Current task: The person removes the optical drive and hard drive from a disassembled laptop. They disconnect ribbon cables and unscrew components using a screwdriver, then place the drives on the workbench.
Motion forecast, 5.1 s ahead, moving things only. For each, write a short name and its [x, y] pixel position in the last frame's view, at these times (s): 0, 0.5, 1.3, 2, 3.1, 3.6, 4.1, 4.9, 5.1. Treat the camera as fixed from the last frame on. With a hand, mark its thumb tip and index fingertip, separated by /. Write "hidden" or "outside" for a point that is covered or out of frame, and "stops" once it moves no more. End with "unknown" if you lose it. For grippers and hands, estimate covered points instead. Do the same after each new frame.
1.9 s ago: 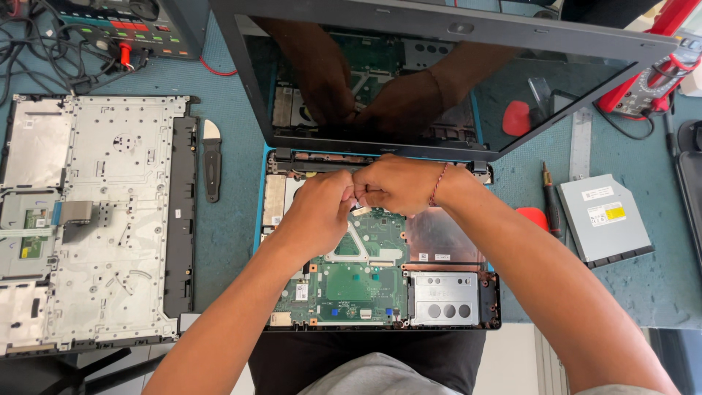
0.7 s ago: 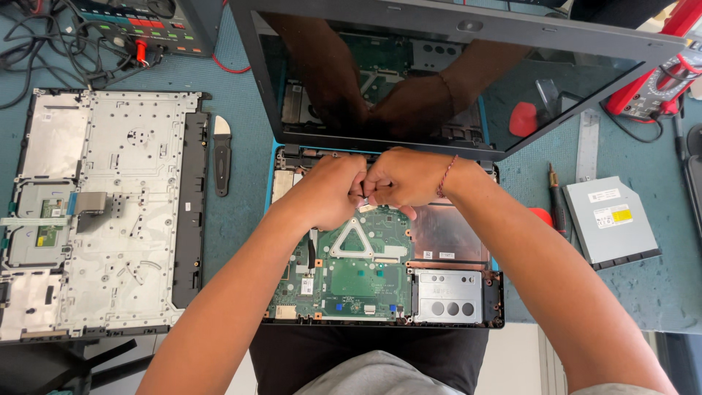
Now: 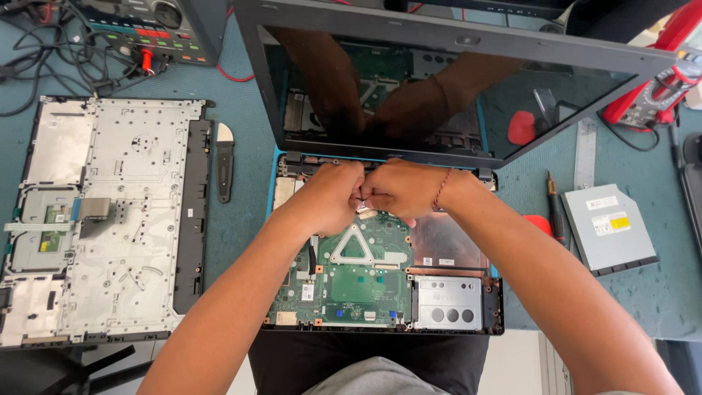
left hand: [353, 202]/[351, 196] [352, 203]/[350, 194] [314, 222]/[317, 216] [252, 265]/[270, 259] [293, 283]/[299, 267] [289, 268]/[286, 251] [283, 260]/[283, 257] [318, 313]/[311, 293] [315, 313]/[301, 285]
right hand: [372, 207]/[377, 212] [371, 204]/[380, 212] [372, 196]/[388, 207] [365, 189]/[375, 205] [483, 230]/[482, 231] [482, 273]/[484, 279] [473, 265]/[482, 277] [362, 280]/[366, 278] [314, 279]/[305, 277]

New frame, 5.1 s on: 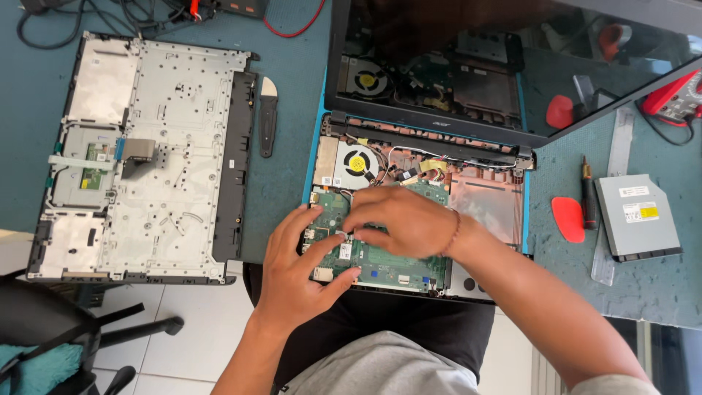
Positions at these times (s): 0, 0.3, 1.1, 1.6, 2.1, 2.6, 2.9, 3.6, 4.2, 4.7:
left hand: [357, 268]/[344, 240] [357, 266]/[337, 243] [358, 264]/[346, 247] [352, 256]/[343, 234] [349, 216]/[347, 211] [342, 219]/[336, 198] [347, 221]/[339, 198] [345, 226]/[338, 198] [347, 217]/[344, 217] [346, 221]/[341, 220]
right hand: [356, 236]/[348, 233] [354, 240]/[343, 240] [362, 206]/[355, 203] [349, 205]/[355, 205] [354, 205]/[357, 204] [351, 211]/[356, 210] [356, 210]/[359, 213] [351, 209]/[359, 212] [357, 210]/[362, 211] [358, 207]/[358, 210]

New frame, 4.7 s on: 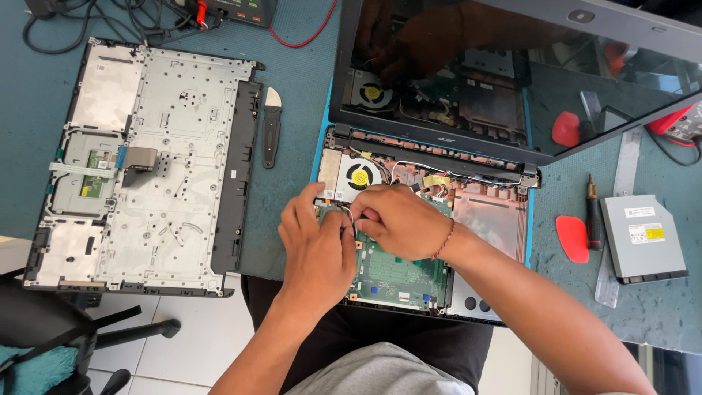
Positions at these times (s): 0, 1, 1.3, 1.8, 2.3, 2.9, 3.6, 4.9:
left hand: [346, 235]/[342, 234] [341, 215]/[344, 205] [341, 216]/[338, 216] [345, 215]/[335, 217] [344, 215]/[337, 217] [343, 218]/[343, 206] [346, 238]/[355, 175] [344, 239]/[349, 172]

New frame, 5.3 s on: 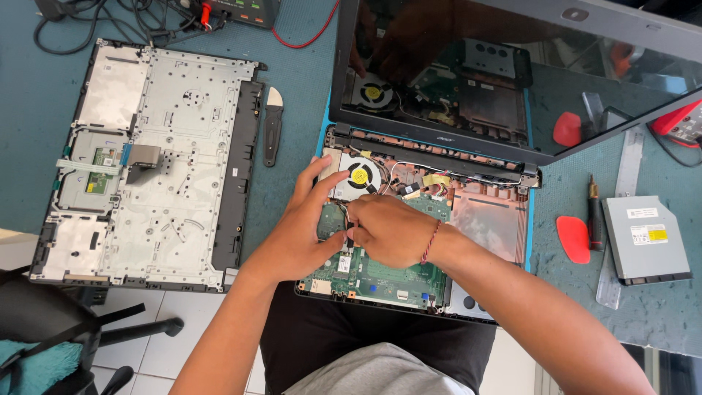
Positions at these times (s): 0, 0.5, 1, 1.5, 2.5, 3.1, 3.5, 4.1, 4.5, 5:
left hand: [343, 238]/[348, 173] [326, 240]/[332, 211] [360, 281]/[348, 266] [352, 281]/[345, 268] [353, 281]/[344, 266] [353, 282]/[346, 267] [354, 282]/[345, 263] [355, 280]/[348, 266] [356, 280]/[347, 267] [352, 275]/[344, 253]
right hand: [352, 232]/[358, 232] [356, 238]/[363, 238] [346, 245]/[364, 239] [352, 257]/[353, 253] [360, 238]/[355, 245] [361, 256]/[347, 241] [353, 247]/[356, 253] [352, 246]/[347, 247] [358, 238]/[350, 240] [367, 232]/[354, 243]

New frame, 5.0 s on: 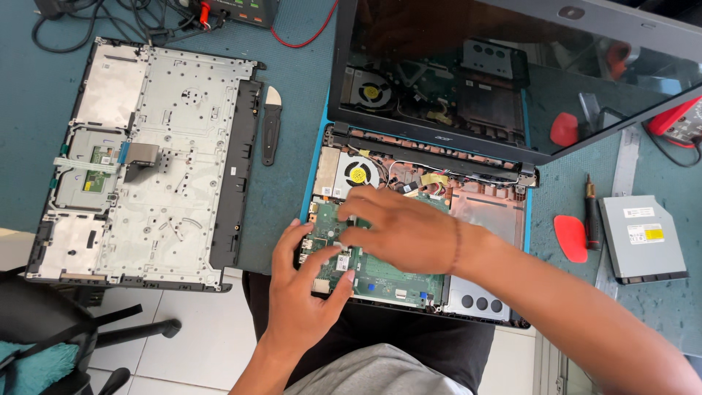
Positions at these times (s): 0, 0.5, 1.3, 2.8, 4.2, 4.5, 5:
left hand: [348, 271]/[340, 250] [312, 240]/[309, 221] [352, 249]/[342, 225] [442, 317]/[435, 299] [436, 297]/[434, 300] [437, 297]/[435, 297] [431, 305]/[445, 293]
right hand: [363, 228]/[349, 239] [538, 243]/[541, 247] [501, 267]/[506, 266] [509, 321]/[521, 280] [518, 320]/[529, 279] [507, 320]/[522, 276] [497, 309]/[516, 276]

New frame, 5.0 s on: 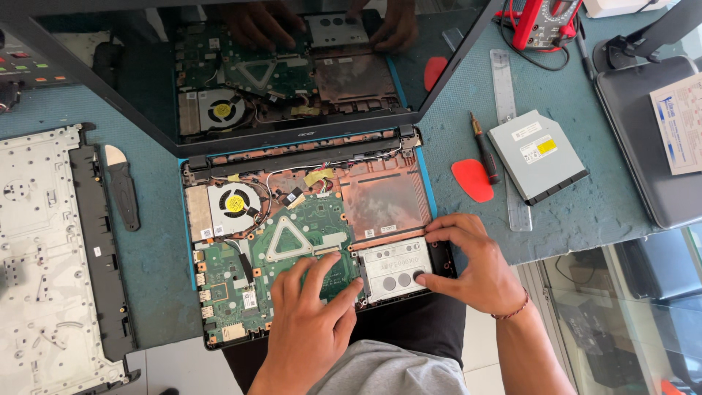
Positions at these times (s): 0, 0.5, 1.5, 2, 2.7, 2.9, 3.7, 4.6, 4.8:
black screwdriver with brass tip: [484, 148] [488, 152] [494, 142] [491, 142] [480, 166] [417, 231] [376, 236] [367, 243] [368, 245]
left hand: [349, 304]/[358, 287] [350, 302]/[358, 287] [350, 303]/[358, 284] [348, 304]/[357, 284] [349, 301]/[357, 284] [351, 293]/[352, 272] [355, 255]/[359, 252] stops
right hand: [417, 279]/[425, 240] [488, 184]/[497, 174] [499, 153]/[500, 137] [492, 150]/[492, 138] [470, 172]/[455, 153] [418, 242]/[399, 219] [366, 238]/[373, 227] [359, 249]/[362, 244] [356, 252]/[361, 248]

